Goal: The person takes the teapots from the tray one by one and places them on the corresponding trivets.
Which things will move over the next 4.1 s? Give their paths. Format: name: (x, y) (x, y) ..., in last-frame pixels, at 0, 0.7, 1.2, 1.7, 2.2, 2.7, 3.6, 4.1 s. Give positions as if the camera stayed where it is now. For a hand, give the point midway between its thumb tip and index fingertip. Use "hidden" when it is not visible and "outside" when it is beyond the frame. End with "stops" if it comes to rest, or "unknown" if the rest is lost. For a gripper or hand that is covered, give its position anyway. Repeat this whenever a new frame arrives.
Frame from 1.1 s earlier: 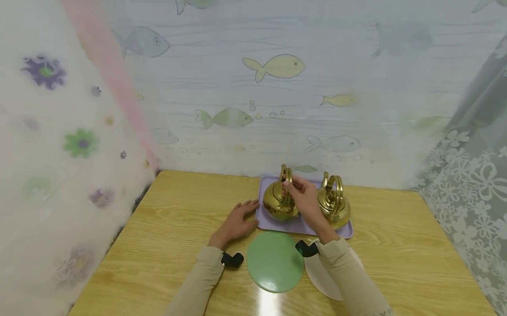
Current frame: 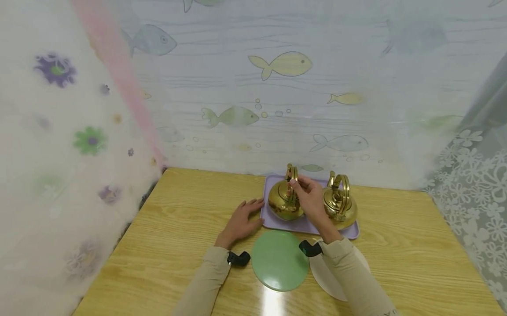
gold metal teapot: (287, 199) (287, 200) (286, 203) (285, 207) (285, 211) (283, 217) (283, 223) (282, 230)
right hand: (288, 178) (288, 177) (286, 180) (286, 184) (287, 190) (286, 196) (285, 205) (284, 212)

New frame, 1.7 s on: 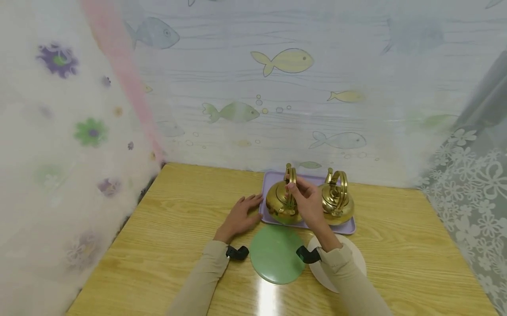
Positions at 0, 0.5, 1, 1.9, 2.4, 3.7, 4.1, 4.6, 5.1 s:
gold metal teapot: (284, 202) (284, 206) (283, 211) (282, 218) (281, 224) (278, 238) (278, 243) stops
right hand: (286, 180) (286, 185) (285, 192) (284, 200) (283, 207) (279, 223) (279, 227) (279, 229) (279, 231)

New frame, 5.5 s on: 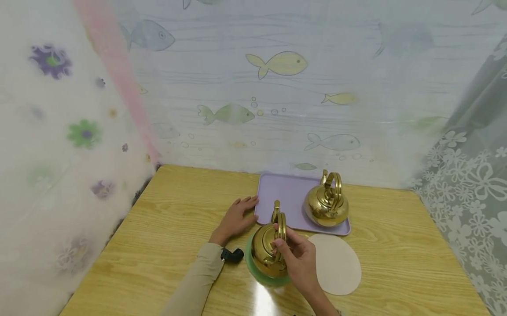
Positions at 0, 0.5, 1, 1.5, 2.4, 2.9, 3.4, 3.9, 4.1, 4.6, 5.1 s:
right hand: (275, 232) (274, 232) (274, 234) (278, 238) (326, 236) (348, 215) (349, 195) (342, 187) (340, 185) (332, 183) (332, 183)

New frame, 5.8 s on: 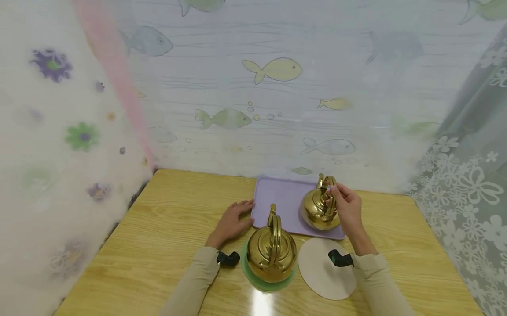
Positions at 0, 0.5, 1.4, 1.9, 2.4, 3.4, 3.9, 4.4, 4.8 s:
gold metal teapot: (322, 208) (321, 208) (320, 207) (317, 205) (317, 205) (318, 210) (319, 213) (321, 217) (322, 221)
right hand: (329, 184) (328, 185) (328, 184) (325, 184) (326, 183) (328, 188) (329, 191) (330, 195) (332, 200)

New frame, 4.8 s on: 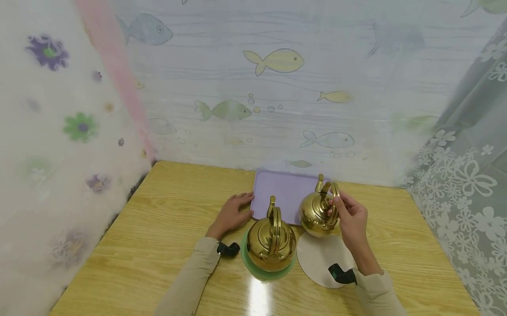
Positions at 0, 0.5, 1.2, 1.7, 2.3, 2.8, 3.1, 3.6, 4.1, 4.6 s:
gold metal teapot: (321, 213) (322, 218) (324, 224) (324, 229) (326, 233) (328, 238) (330, 240) (332, 244) (334, 247) (333, 249)
right hand: (331, 193) (332, 199) (334, 206) (335, 211) (337, 215) (340, 220) (342, 222) (346, 225) (348, 228) (346, 231)

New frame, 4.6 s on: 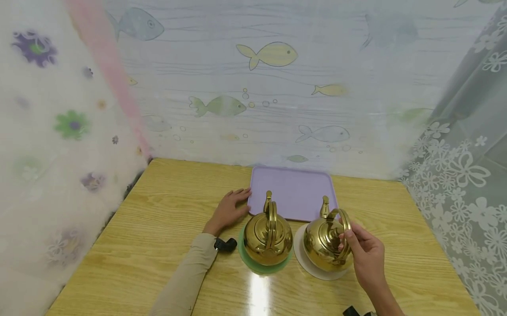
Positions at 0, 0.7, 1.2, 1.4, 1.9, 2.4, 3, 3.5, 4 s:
right hand: (342, 225) (338, 227) (337, 226) (337, 226) (337, 225) (337, 225) (337, 227) (339, 233) (346, 240)

